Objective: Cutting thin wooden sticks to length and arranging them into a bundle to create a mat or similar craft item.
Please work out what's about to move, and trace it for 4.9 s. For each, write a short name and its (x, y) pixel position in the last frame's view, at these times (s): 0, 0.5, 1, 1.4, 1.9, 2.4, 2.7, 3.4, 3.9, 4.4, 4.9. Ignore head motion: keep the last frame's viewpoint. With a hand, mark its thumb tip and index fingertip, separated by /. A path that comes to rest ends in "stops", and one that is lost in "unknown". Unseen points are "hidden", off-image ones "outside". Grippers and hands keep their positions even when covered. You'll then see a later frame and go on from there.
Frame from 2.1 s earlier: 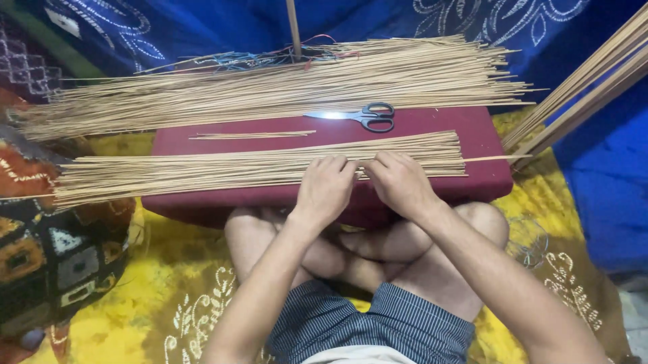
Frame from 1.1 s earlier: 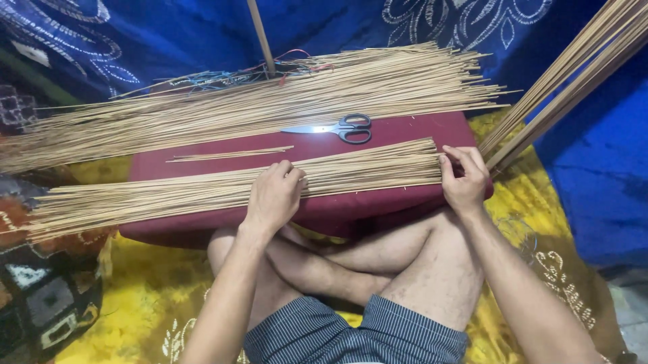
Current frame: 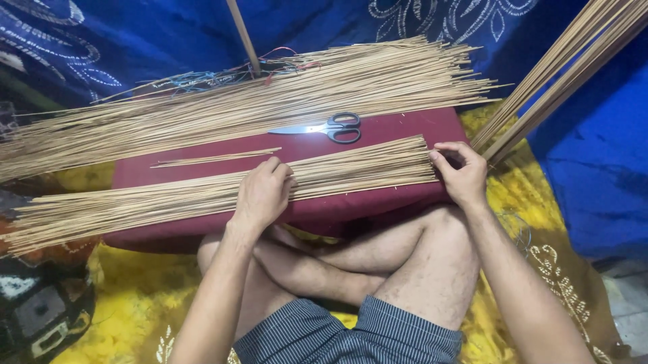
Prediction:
pair of long thin wooden sticks: (238, 181) (240, 181) (254, 194) (253, 193) (252, 192) (254, 195) (256, 199) (306, 190) (341, 199) (376, 210) (409, 223)
left hand: (290, 182)/(288, 177) (298, 184)/(294, 177) (311, 182)/(310, 182) (310, 179)/(306, 181) (312, 179)/(300, 181) (309, 179)/(296, 186) (317, 184)/(302, 188) (299, 193)/(300, 191) (305, 199)/(300, 196) (307, 206)/(299, 203) (302, 206)/(298, 203)
right hand: (434, 156)/(436, 147) (441, 152)/(446, 142) (455, 147)/(467, 127) (446, 151)/(458, 136) (447, 150)/(455, 137) (444, 153)/(451, 137) (438, 155)/(458, 121) (391, 197)/(389, 195) (372, 208)/(371, 206) (355, 212)/(354, 211) (350, 214)/(342, 210)

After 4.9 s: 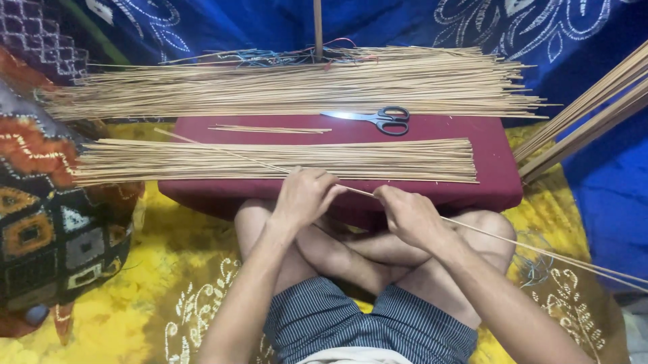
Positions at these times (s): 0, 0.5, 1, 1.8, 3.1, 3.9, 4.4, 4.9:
black-handled scissors: (373, 119) (373, 119) (373, 119) (374, 118) (351, 143) (348, 144) (348, 145) (347, 150)
pair of long thin wooden sticks: (446, 219) (465, 252) (445, 245) (422, 242) (424, 246) stops
left hand: (342, 187)/(337, 184) (334, 189)/(332, 188) (319, 161)/(324, 146) (324, 162)/(330, 154) (337, 162)/(343, 152) (340, 162)/(346, 153) stops
right hand: (387, 203)/(379, 198) (371, 204)/(363, 201) (371, 194)/(364, 197) (403, 129)/(403, 117) (377, 144)/(385, 136) (373, 151)/(383, 133) (380, 139)/(382, 132) (374, 154)/(380, 142)

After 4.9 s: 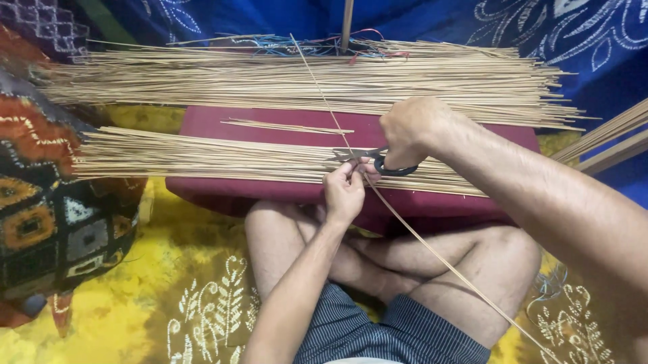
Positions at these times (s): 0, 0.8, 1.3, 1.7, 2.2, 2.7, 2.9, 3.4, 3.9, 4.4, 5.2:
black-handled scissors: (373, 156) (391, 124) stops
pair of long thin wooden sticks: (443, 261) (438, 253) (444, 252) (463, 203) (475, 195) (404, 183) (398, 184) (320, 174) (285, 168) (293, 157) (288, 162)
left hand: (358, 168)/(369, 160) (353, 164)/(361, 154) (339, 156)/(345, 147) (256, 140)/(259, 128) (359, 191)/(364, 181) (330, 179)/(329, 179) (326, 185)/(323, 182) (329, 175)/(330, 176) (345, 174)/(349, 174) (359, 161)/(363, 161) (368, 163)/(370, 155)
right hand: (400, 161)/(406, 148) (414, 140)/(415, 123) (377, 176)/(379, 183) (412, 189)/(409, 199) (406, 186)/(403, 187) (436, 192)/(429, 191) (446, 193)/(439, 193) (450, 190)/(439, 180) (446, 187)/(447, 174) (501, 173)/(497, 165) (506, 186)/(506, 170)

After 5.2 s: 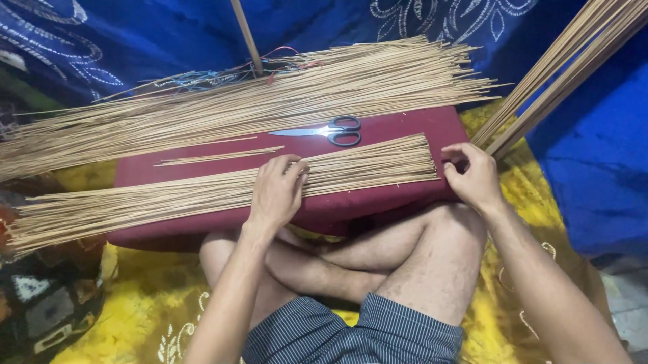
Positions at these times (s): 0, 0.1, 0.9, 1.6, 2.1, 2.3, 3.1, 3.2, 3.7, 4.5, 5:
short thin stick offcut: (210, 144) (210, 144) (210, 144) (210, 144) (210, 144) (210, 144) (210, 144) (210, 144) (221, 142) (221, 153) (207, 156)
left hand: (306, 175)/(307, 168) (306, 178)/(303, 164) (308, 187)/(301, 168) (311, 192)/(302, 169) (313, 191)/(302, 169) (312, 191)/(301, 169) (314, 194)/(303, 171) (299, 185)/(291, 165) (241, 154)/(247, 136) (244, 152)/(250, 147) (252, 152)/(251, 152)
right hand: (446, 168)/(441, 153) (449, 180)/(445, 162) (434, 182)/(432, 175) (443, 182)/(444, 176) (446, 180)/(440, 171) (446, 181)/(437, 170) (443, 165)/(436, 151) (420, 160)/(414, 148) (320, 140)/(315, 133) (304, 121)/(307, 121) (303, 119)/(309, 120)

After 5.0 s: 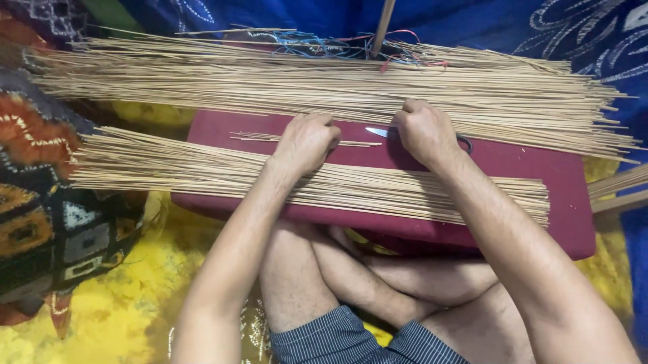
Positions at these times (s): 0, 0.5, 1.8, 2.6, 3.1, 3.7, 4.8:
short thin stick offcut: (289, 136) (298, 136) (302, 146) stops
long thin wooden stick: (370, 119) (371, 123) (335, 199) (303, 178) (305, 176) (308, 181) (318, 192)
left hand: (335, 144)/(333, 143) (357, 147)/(354, 138) (430, 217)/(435, 212) (393, 191)/(401, 186) (393, 190)/(396, 186) (394, 194)/(406, 192) (403, 209)/(397, 215)
right hand: (399, 121)/(405, 125) (426, 130)/(430, 132) (457, 219)/(454, 216) (537, 207)/(533, 200) (537, 206)/(535, 201) (553, 209)/(556, 197) (551, 215)/(573, 201)

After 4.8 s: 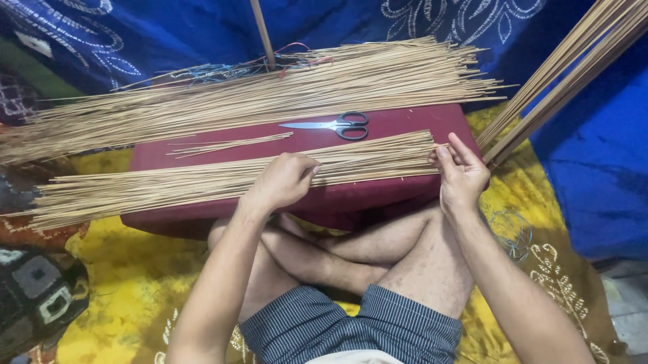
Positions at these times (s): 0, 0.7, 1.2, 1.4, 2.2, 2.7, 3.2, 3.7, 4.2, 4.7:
long thin wooden stick: (243, 178) (242, 182) (243, 184) (260, 191) (295, 189) (321, 183) (364, 194) (378, 215) (399, 225) (419, 233)
left hand: (314, 173)/(313, 180) (318, 176)/(314, 186) (317, 177)/(313, 187) (336, 187)/(334, 192) (336, 189)/(332, 196) (303, 182)/(299, 188) (313, 187)/(310, 187) (328, 196)/(320, 204) (311, 191)/(308, 198) (281, 171)/(283, 159)
right hand: (442, 150)/(455, 134) (445, 154)/(459, 140) (433, 158)/(461, 130) (376, 187)/(368, 172) (367, 200)/(367, 198) (395, 196)/(391, 190) (375, 200)/(371, 196) (353, 209)/(345, 203) (350, 210)/(342, 200) (358, 199)/(347, 199)

